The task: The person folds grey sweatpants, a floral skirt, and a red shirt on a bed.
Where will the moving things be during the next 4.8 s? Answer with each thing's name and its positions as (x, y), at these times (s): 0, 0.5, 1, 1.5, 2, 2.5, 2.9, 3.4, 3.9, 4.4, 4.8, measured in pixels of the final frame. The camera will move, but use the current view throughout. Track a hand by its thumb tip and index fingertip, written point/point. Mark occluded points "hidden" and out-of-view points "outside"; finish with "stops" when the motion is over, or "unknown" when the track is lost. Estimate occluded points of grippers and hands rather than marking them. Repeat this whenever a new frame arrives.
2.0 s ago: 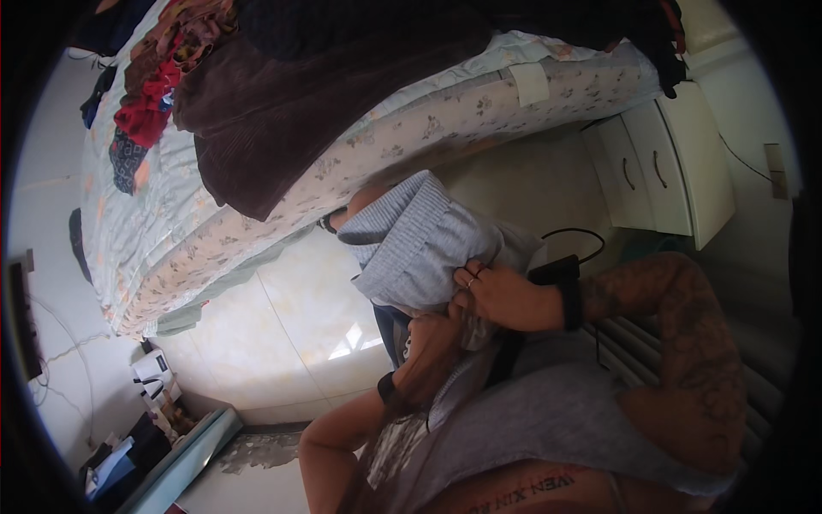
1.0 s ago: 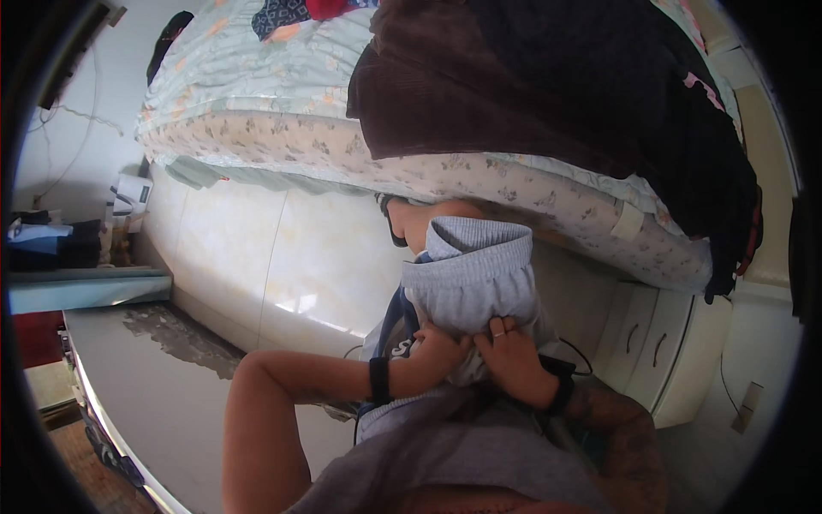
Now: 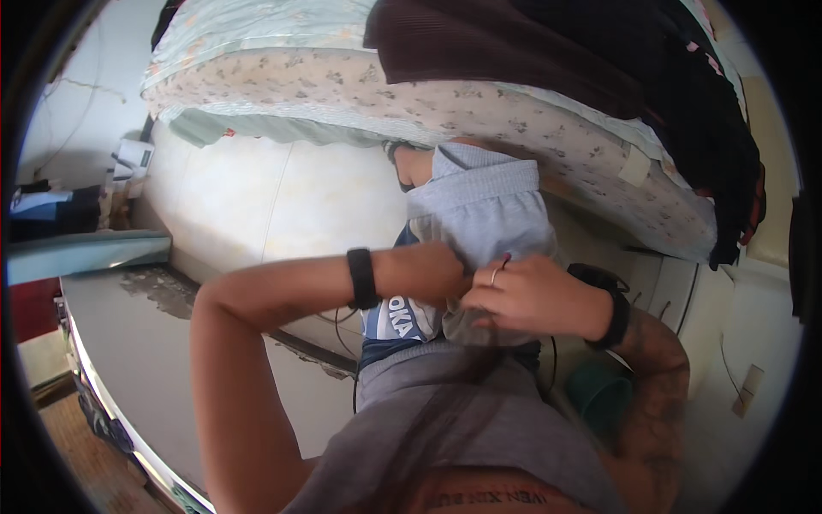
grey sweatpants with blue stripes: (482, 231) (481, 262) (484, 261) (476, 260) (482, 251) (490, 277) (483, 253) (478, 243) (470, 206) (554, 363) hidden
left hand: (453, 294)/(451, 283) (449, 213)/(483, 174) (459, 211)/(473, 172) (423, 215)/(402, 178) (448, 222)/(430, 186) (511, 256)/(540, 208) (457, 194)/(441, 161) (339, 248)/(298, 203) (350, 130)/(336, 110) (197, 450)/(203, 418) (115, 505)/(130, 507)
right hand: (484, 327)/(479, 300) outside/(311, 488) outside (480, 479)/(415, 474) (636, 384)/(543, 272) (547, 263)/(577, 210) (575, 268)/(581, 234) (666, 292)/(675, 263) (647, 160)/(653, 139) (751, 411)/(753, 396) unknown

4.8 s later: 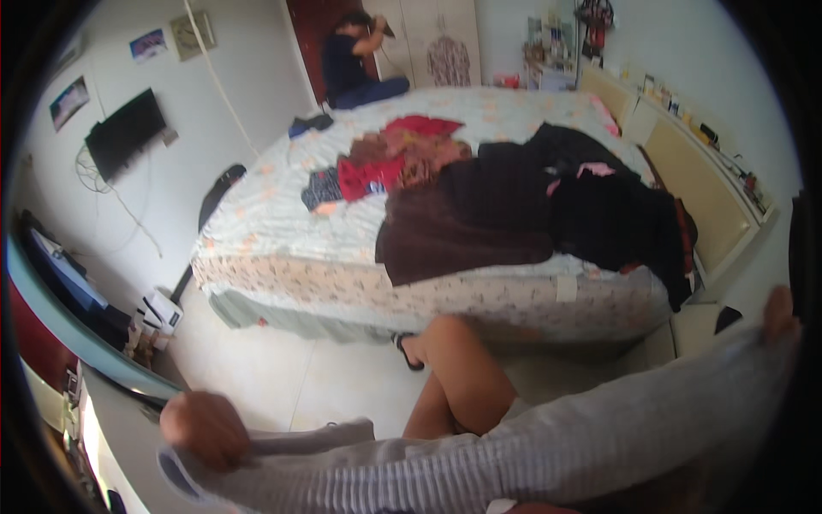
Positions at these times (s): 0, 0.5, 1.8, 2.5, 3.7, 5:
grey sweatpants with blue stripes: (501, 456) (465, 382) (470, 386) (443, 376) (425, 389) (471, 383)
left hand: (187, 450)/(207, 455) (430, 383)/(416, 352) (397, 419)/(390, 425) (396, 413)/(394, 412) (417, 405)/(413, 383) (423, 439)/(432, 431)
right hand: (771, 315)/(767, 291) (508, 379)/(509, 336) (572, 368)/(568, 352) (479, 385)/(474, 374) (441, 393)/(431, 357) (512, 361)/(515, 354)

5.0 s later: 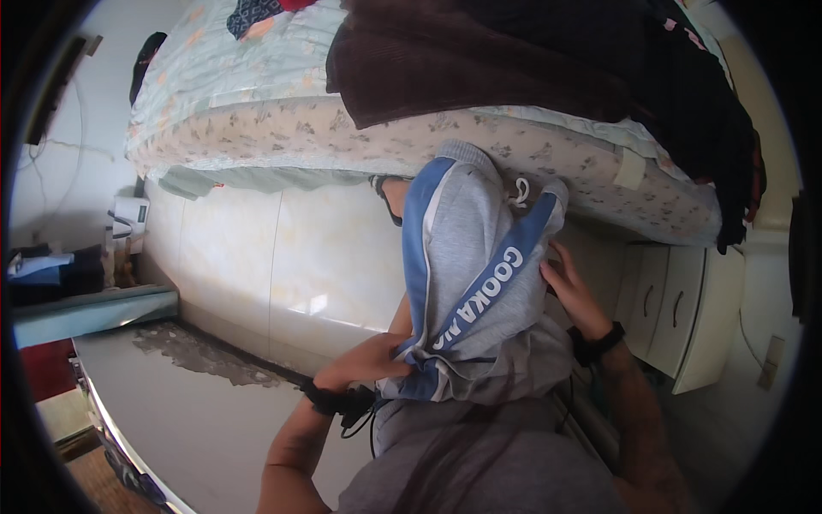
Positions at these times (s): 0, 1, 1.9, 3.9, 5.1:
grey sweatpants with blue stripes: (482, 283) (489, 269) (463, 273) hidden (454, 262)
left hand: (411, 365)/(423, 346) (504, 233)/(474, 166) (410, 201)/(393, 194) unknown
right hand: (545, 261)/(544, 242) (540, 232)/(549, 175) (657, 508)/outside unknown

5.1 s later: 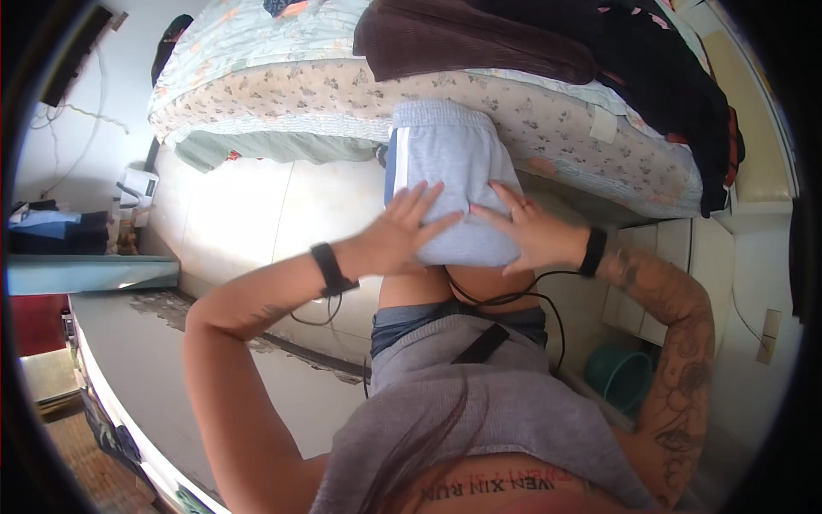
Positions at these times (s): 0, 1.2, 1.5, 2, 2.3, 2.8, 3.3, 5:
grey sweatpants with blue stripes: (450, 186) (472, 188) (471, 178) (468, 133) (466, 140) (454, 131) (458, 152) (610, 2)
left hand: (421, 253)/(456, 203) (427, 200)/(433, 184) (426, 183)/(442, 163) (456, 248)/(485, 191) (450, 254)/(478, 199) (441, 266)/(473, 220) (448, 267)/(465, 202) (577, 27)/outside
right hand: (506, 252)/(479, 198) (511, 186)/(510, 181) (497, 167)/(492, 149) (500, 162)/(494, 154) (514, 181)/(504, 165) (531, 236)/(523, 233) (531, 270)/(512, 245) (598, 16)/(641, 22)

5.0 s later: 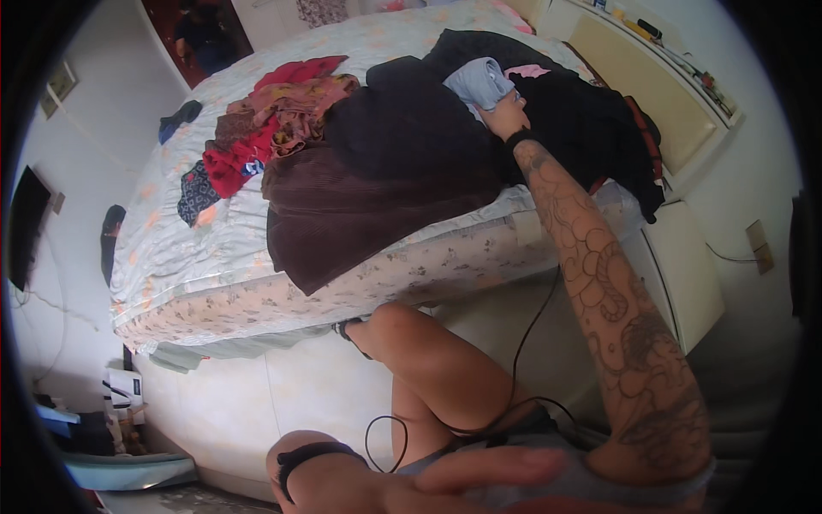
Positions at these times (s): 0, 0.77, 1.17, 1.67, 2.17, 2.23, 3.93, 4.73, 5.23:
grey sweatpants with blue stripes: (479, 85) (507, 97) (484, 94) stops
right hand: (474, 107)/(514, 83) (517, 114)/(523, 81) (595, 383)/(573, 380) (693, 502)/outside outside (589, 478)/(555, 472) unknown

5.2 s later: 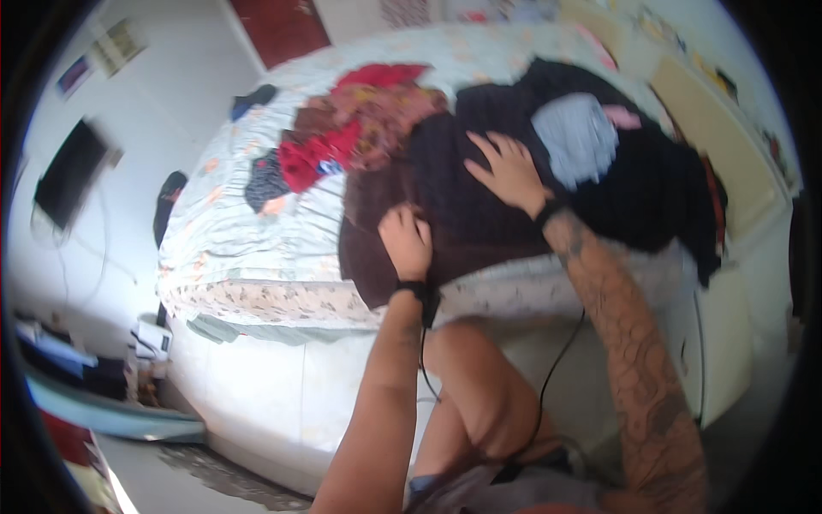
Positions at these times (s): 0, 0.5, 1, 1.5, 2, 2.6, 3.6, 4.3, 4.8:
left hand: (422, 216)/(417, 205) (414, 216)/(412, 203) (422, 216)/(421, 205) (418, 214)/(418, 203) (419, 205)/(415, 193) (415, 209)/(414, 198) (437, 206)/(428, 200) (451, 210)/(446, 211) (444, 232)/(430, 213)

